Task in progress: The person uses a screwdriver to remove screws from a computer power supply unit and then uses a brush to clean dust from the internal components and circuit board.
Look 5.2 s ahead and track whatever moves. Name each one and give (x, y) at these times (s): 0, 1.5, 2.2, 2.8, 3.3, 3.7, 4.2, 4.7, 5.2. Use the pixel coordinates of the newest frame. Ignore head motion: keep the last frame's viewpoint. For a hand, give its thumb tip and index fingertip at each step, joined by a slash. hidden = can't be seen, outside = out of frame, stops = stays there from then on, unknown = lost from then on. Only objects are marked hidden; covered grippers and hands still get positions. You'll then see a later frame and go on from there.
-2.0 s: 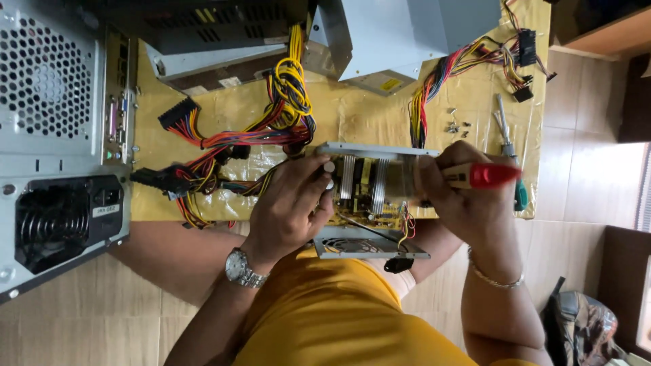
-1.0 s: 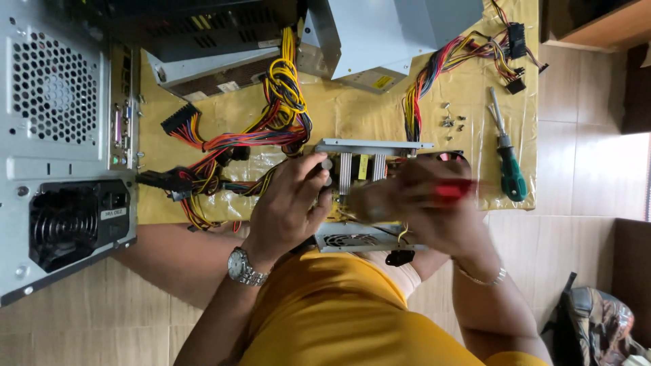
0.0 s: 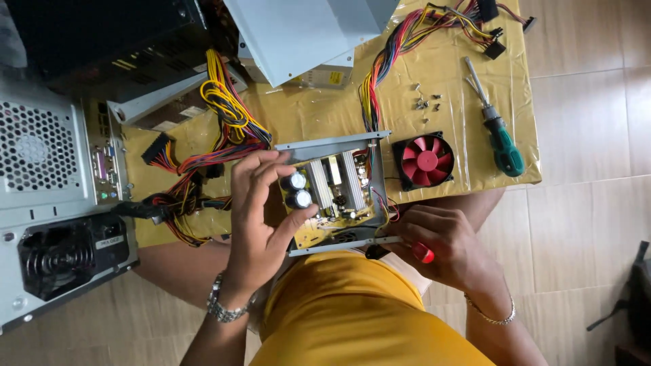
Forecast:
red-tipped wooden paintbrush: (417, 247) (385, 265) (394, 253) (420, 252) (443, 243) (461, 217) (408, 215) (363, 217) (378, 216)
power supply circuit board: (328, 195) (327, 182) (313, 171) (311, 176) (316, 175) (314, 177) (305, 175) (295, 174) (301, 175)
grey metal power supply base tray: (338, 195) (331, 191) (323, 177) (326, 174) (322, 171) stops
left hand: (313, 206)/(292, 169) (326, 174)/(316, 124) (287, 161)/(271, 121) (280, 176)/(264, 141) (279, 171)/(261, 140) (271, 174)/(262, 147) (279, 181)/(269, 145) (274, 186)/(267, 137) (285, 186)/(275, 140)
right hand: (384, 245)/(383, 233) (363, 248)/(376, 245) (363, 234)/(371, 219) (380, 240)/(384, 214) (425, 224)/(409, 206) (501, 181)/(455, 184) (399, 226)/(397, 199) (334, 230)/(336, 219) (357, 213)/(360, 206)

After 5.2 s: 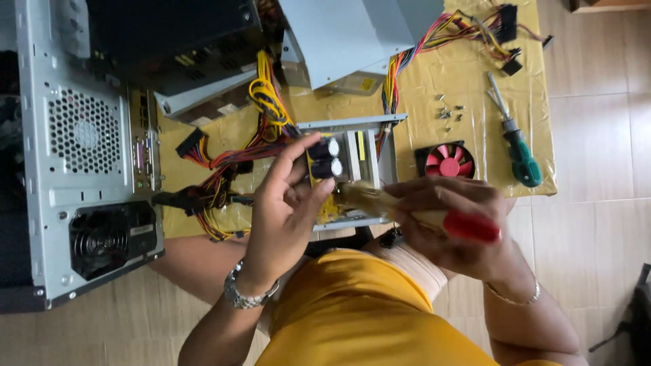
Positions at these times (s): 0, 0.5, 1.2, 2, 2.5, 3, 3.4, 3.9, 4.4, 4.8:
red-tipped wooden paintbrush: (419, 213) (434, 183) (463, 167) (453, 157) (449, 155) (515, 203) (440, 246) (413, 267) (427, 245) (444, 251)
power supply circuit board: (344, 173) (347, 179) (348, 176) (341, 174) (341, 177) (361, 174) (349, 172) (380, 168) (404, 165) (407, 172)
left hand: (330, 181)/(320, 139) (331, 185)/(322, 142) (327, 185)/(316, 142) (309, 179)/(292, 135) (310, 185)/(294, 140) (350, 185)/(341, 140) (327, 177)/(313, 133) (374, 169)/(369, 127) (439, 196)/(420, 141) (368, 242)/(357, 209)
right hand: (398, 210)/(402, 203) (417, 183)/(422, 164) (444, 156)/(441, 156) (415, 155)/(413, 154) (418, 151)/(416, 156) (508, 193)/(520, 200) (389, 241)/(403, 218) (389, 230)/(387, 221) (415, 204)/(417, 193) (414, 213)/(432, 190)

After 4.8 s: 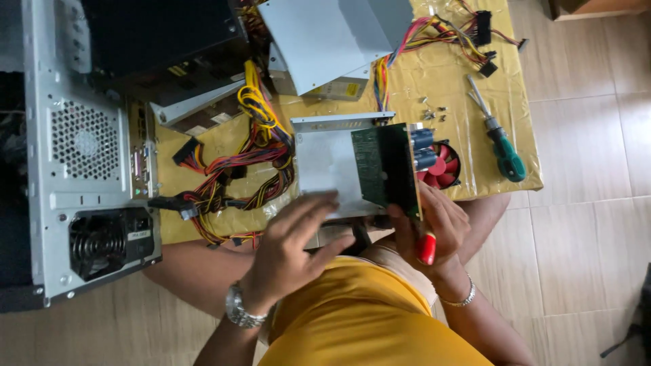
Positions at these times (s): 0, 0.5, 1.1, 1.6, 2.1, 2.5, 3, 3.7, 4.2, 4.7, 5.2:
red-tipped wooden paintbrush: (427, 242) (468, 217) (480, 201) (546, 247) (515, 222) (493, 182) (430, 182) (418, 131) (453, 136) (452, 197) (439, 187)
power supply circuit board: (389, 168) (405, 157) (414, 149) (415, 143) (413, 144) (415, 135) (415, 137) (405, 148) (405, 146) (416, 137) (418, 140)
grey metal power supply base tray: (341, 170) (350, 185) (344, 179) stops
left hand: (352, 235)/(341, 203) (381, 247)/(375, 225) (360, 147)/(374, 153) (385, 138)/(399, 137) (400, 162)/(395, 132) (398, 162)/(395, 134) (385, 178)/(384, 144) (392, 181)/(390, 139) (389, 179)/(383, 140) (384, 179)/(383, 144) (385, 181)/(384, 149)
right hand: (397, 206)/(413, 184) (435, 185)/(445, 197) (451, 175)/(446, 181) (588, 249)/(528, 176) (447, 176)/(463, 161) (431, 157)/(437, 161) (398, 169)/(405, 176) (380, 122)/(387, 123) (403, 143)/(424, 140) (412, 188)/(419, 178) (404, 186)/(418, 170)

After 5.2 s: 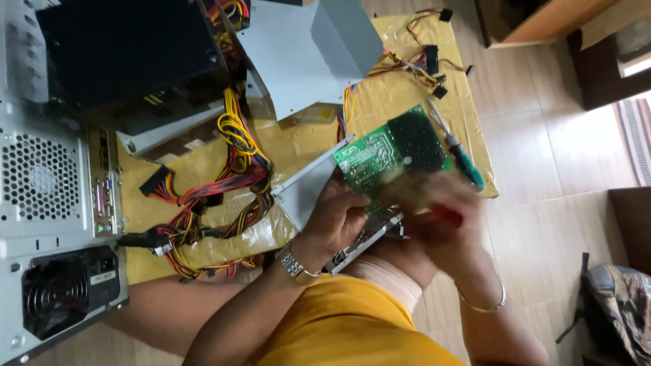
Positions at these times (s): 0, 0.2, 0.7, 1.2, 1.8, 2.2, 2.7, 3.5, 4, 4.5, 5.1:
red-tipped wooden paintbrush: (422, 201) (484, 162) (412, 176) (368, 186) (373, 187) (412, 167) (425, 180) (432, 193) (392, 196) (390, 173) (394, 150)
power supply circuit board: (393, 157) (386, 156) (390, 148) (388, 144) (385, 143) (381, 164) (384, 159) (385, 155) (387, 153) (383, 150) (369, 165)
left hand: (366, 197)/(361, 166) (368, 196)/(365, 159) (372, 195)/(366, 157) (373, 196)/(367, 159) (371, 197)/(367, 163) (372, 197)/(366, 156) (366, 197)/(361, 158) (350, 158)/(370, 149) (341, 164)/(362, 163) (338, 163)/(361, 160) (335, 162)/(359, 158)
right hand: (390, 203)/(401, 187) (412, 166)/(428, 160) (377, 172)/(389, 161) (362, 158)/(367, 155) (343, 178)/(344, 170) (386, 149)/(389, 145) (395, 166)/(397, 169) (377, 209)/(384, 194) (358, 182)/(375, 190) (352, 176)/(362, 169) (359, 156)/(368, 146)

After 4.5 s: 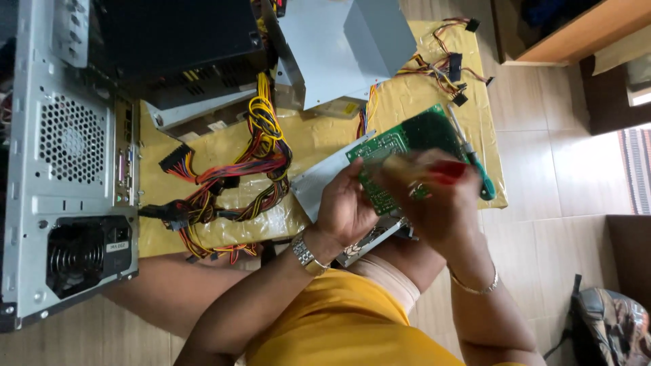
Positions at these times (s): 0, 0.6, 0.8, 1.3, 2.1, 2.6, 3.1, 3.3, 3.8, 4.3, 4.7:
red-tipped wooden paintbrush: (419, 172) (425, 150) (411, 183) (410, 179) (419, 216) (488, 217) (394, 223) (440, 186) (405, 196) (424, 162) (382, 170)
power supply circuit board: (405, 153) (390, 165) (396, 151) (394, 156) (404, 163) (403, 159) (404, 158) (403, 157) (399, 157) (394, 162) (402, 160)
left hand: (359, 161)/(382, 160) (357, 160)/(382, 157) (352, 162)/(378, 162) (359, 159)/(388, 153) (357, 161)/(388, 156) (360, 161)/(385, 155) (359, 164)/(382, 167) (361, 161)/(388, 164) (354, 169)/(377, 173) (365, 166)/(380, 158) (366, 165)/(385, 154)
right hand: (382, 171)/(392, 165) (389, 153)/(398, 144) (389, 172)/(392, 163) (400, 156)/(409, 158) (373, 228)/(371, 211) (438, 197)/(443, 188) (398, 195)/(405, 186) (402, 189)/(413, 184) (390, 197)/(391, 180) (378, 158)/(392, 156) (369, 156)/(380, 165)

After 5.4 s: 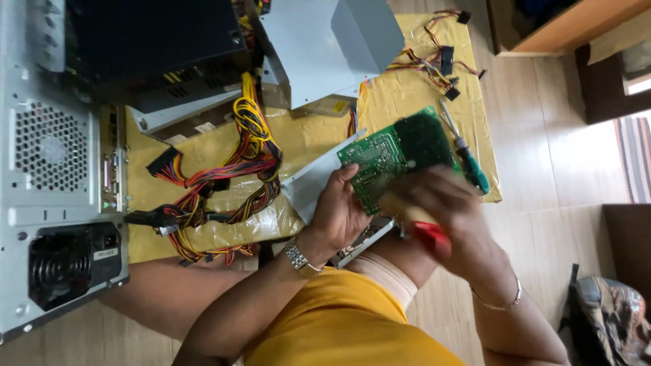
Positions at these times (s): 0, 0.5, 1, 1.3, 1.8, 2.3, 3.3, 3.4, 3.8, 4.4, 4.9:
red-tipped wooden paintbrush: (415, 219) (461, 196) (453, 163) (466, 164) (449, 184) (448, 227) (517, 165) (525, 164) (474, 224) (401, 276) (471, 216)
power supply circuit board: (397, 160) (396, 160) (392, 163) (392, 164) (391, 158) (398, 161) (405, 160) (407, 157) (386, 170) (360, 187) (348, 193)
left hand: (354, 163)/(375, 160) (357, 163)/(377, 153) (359, 168)/(377, 157) (357, 166)/(376, 154) (359, 165)/(380, 151) (355, 163)/(380, 158) (352, 182)/(342, 164) (357, 185)/(345, 154) (361, 189)/(338, 157) (362, 205)/(344, 158) (343, 203)/(340, 161)
right hand: (389, 214)/(384, 194) (419, 177)/(421, 174) (407, 148)/(408, 143) (420, 139)/(419, 136) (411, 163)/(407, 161) (427, 196)/(418, 188) (468, 172)/(479, 184) (470, 169)/(495, 202) (414, 223)/(427, 201) (364, 251)/(369, 247) (422, 215)/(419, 198)

